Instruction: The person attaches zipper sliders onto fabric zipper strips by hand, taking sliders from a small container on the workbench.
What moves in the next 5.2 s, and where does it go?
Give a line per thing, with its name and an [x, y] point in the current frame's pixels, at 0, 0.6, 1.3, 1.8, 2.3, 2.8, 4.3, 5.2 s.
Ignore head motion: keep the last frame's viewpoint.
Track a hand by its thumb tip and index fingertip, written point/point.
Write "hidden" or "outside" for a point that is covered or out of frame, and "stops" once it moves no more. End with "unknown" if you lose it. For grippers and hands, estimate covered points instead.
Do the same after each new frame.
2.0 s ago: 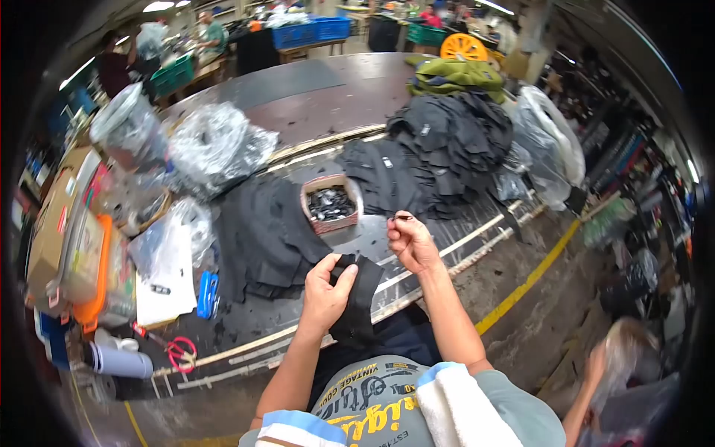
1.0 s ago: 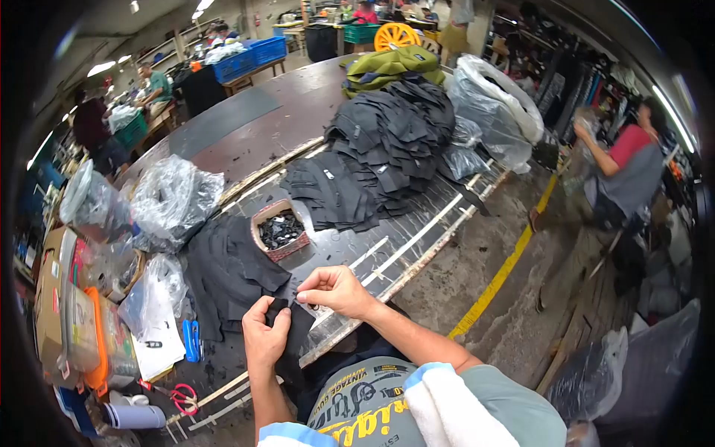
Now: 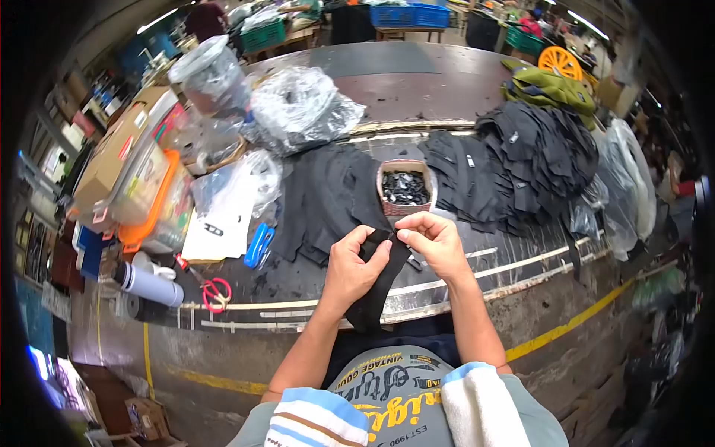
black fabric zipper strip: [375, 279] [349, 292] [362, 294] [359, 293] [355, 297] [362, 290] [395, 287] [404, 283]
small black zipper slider: [393, 232] [349, 247] [351, 244] [342, 250] [342, 256] [357, 247] [399, 241] [403, 242]
left hand: [387, 249]/[384, 244] [346, 263]/[342, 260] [345, 257]/[349, 254] [335, 257]/[339, 257] [338, 262]/[342, 261] [352, 261]/[355, 264] [396, 255]/[396, 261] [395, 257]/[396, 260]
right hand: [404, 237]/[399, 228] [361, 255]/[350, 243] [362, 252]/[357, 242] [352, 254]/[346, 246] [355, 258]/[344, 255] [369, 252]/[360, 246] [411, 247]/[402, 240] [413, 248]/[408, 237]

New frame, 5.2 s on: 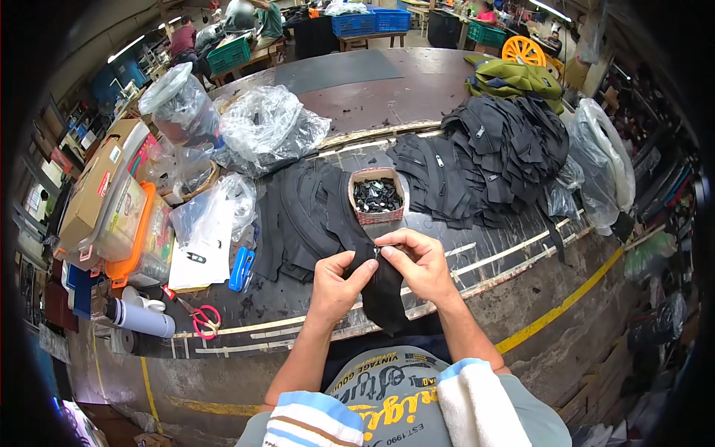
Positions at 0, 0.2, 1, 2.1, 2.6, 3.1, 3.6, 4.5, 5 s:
black fabric zipper strip: [382, 291] [380, 292] [371, 299] [481, 116] hidden hidden hidden hidden hidden
black fabric zipper strip: hidden hidden hidden hidden hidden [352, 247] [355, 283] [351, 312] [347, 303]
left hand: [370, 266]/[371, 269] [373, 267]/[374, 271] [355, 247]/[363, 251] [313, 229]/[309, 218] [268, 224]/[262, 222] [321, 274]/[325, 272] [334, 252]/[330, 248] [345, 272]/[343, 268] [345, 284]/[339, 277]
right hand: [387, 255]/[379, 245] [384, 256]/[379, 243] [375, 269]/[375, 267] [480, 135]/[482, 127] [423, 196]/[428, 188] [371, 229]/[358, 222] [357, 263]/[340, 261] [358, 267]/[354, 267] [351, 226]/[348, 232]

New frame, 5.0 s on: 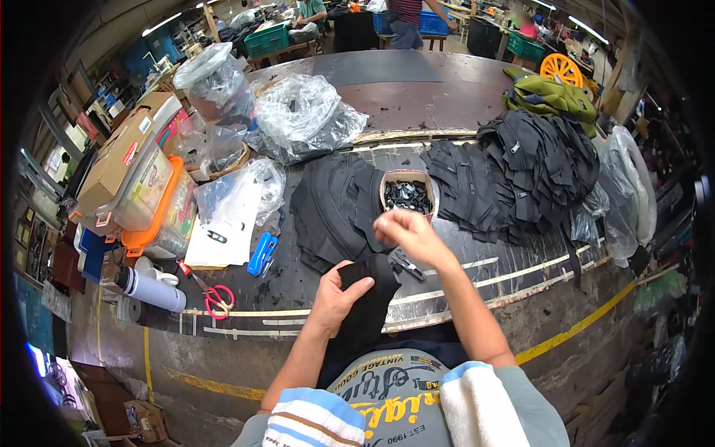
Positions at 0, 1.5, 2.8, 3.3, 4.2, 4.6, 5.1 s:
black fabric zipper strip: [369, 302] [329, 307] [382, 301] [382, 307] [392, 305] [389, 309] [389, 313]
small black zipper slider: hidden hidden [413, 247] [396, 262] [394, 260] [393, 266] [393, 275]
left hand: [369, 283]/[364, 275] [321, 277]/[322, 275] [385, 273]/[386, 265] [389, 280]/[389, 274] [389, 268]/[389, 261] [385, 271]/[390, 267] [386, 275]/[390, 273]
right hand: [382, 226]/[378, 231] [431, 234]/[432, 234] [421, 252]/[416, 243] [410, 267]/[403, 260] [402, 267]/[400, 255] [402, 272]/[397, 262] [404, 279]/[396, 273]

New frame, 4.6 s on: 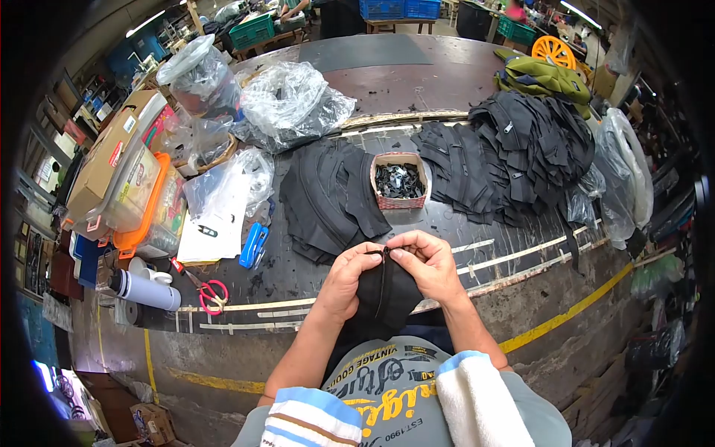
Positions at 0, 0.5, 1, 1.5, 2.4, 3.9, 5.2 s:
black fabric zipper strip: [383, 296] [383, 300] [384, 298] [382, 300] [382, 302] [382, 276] [378, 279]
small black zipper slider: [385, 251] [386, 261] [388, 252] [382, 256] [384, 258] [380, 227] [388, 231]
left hand: [378, 257]/[383, 253] [379, 261]/[383, 258] [383, 264]/[381, 269] [379, 265]/[373, 271] [380, 266]/[374, 273] [374, 246]/[375, 253] [377, 250]/[377, 253]
right hand: [395, 257]/[389, 247] [397, 265]/[388, 259] [399, 258]/[391, 251] [395, 259]/[384, 254] [397, 261]/[387, 254] [393, 230]/[384, 223] [396, 243]/[393, 218]

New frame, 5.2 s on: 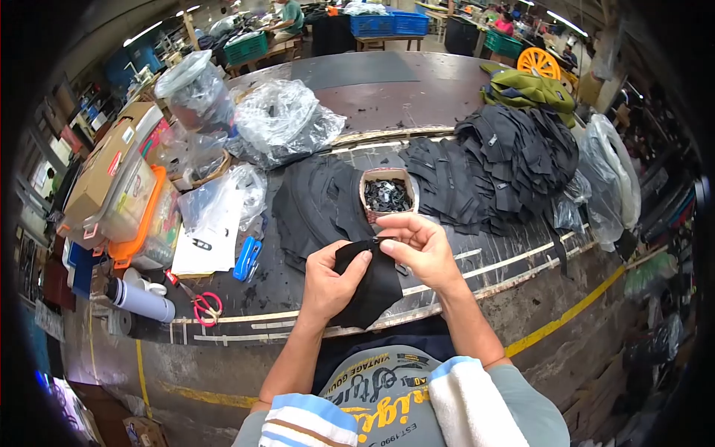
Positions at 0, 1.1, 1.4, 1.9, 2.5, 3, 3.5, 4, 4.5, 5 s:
black fabric zipper strip: [368, 286] [372, 292] [371, 292] [367, 300] [372, 296] [369, 299] [367, 303] [368, 298] [366, 307] [360, 300]
small black zipper slider: [377, 240] [371, 253] [368, 254] [360, 265] [367, 256] [370, 257] [368, 263] [368, 256] [383, 264] [383, 255]
left hand: [366, 258]/[366, 261] [367, 267]/[362, 268] [364, 268]/[362, 266] [352, 271]/[356, 271] [357, 268]/[360, 270] [361, 270]/[360, 277] [359, 271]/[357, 277] [363, 274]/[364, 280] [361, 279]/[363, 279] [357, 280]/[357, 275]
right hand: [384, 252]/[381, 228] [379, 262]/[378, 251] [378, 262]/[375, 250] [370, 269]/[363, 259] [378, 265]/[370, 255] [375, 267]/[368, 253] [374, 272]/[366, 258] [376, 265]/[369, 255] [370, 270]/[373, 243] [369, 270]/[374, 242]

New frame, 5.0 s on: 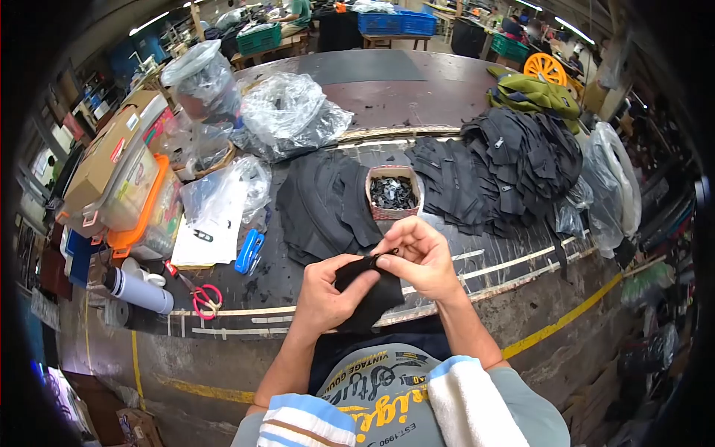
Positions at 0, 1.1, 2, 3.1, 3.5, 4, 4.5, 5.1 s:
black fabric zipper strip: [369, 296] [358, 277] [356, 285] [342, 289] [345, 290] [357, 287] [362, 293] [361, 293]
small black zipper slider: [393, 251] hidden hidden [365, 233] [360, 232] [359, 239] [358, 250] [357, 250]
left hand: [366, 276]/[366, 271] [357, 256]/[345, 236] [366, 247]/[362, 237] [354, 240]/[351, 244] [356, 241]/[356, 241] [351, 247]/[352, 248] [350, 252]/[353, 251] [349, 253]/[353, 255]
right hand: [379, 265]/[385, 238] [380, 239]/[373, 220] [372, 223]/[369, 220] [372, 233]/[368, 228] [370, 237]/[363, 229] [368, 245]/[364, 234] [369, 253]/[360, 240] [371, 254]/[360, 247]

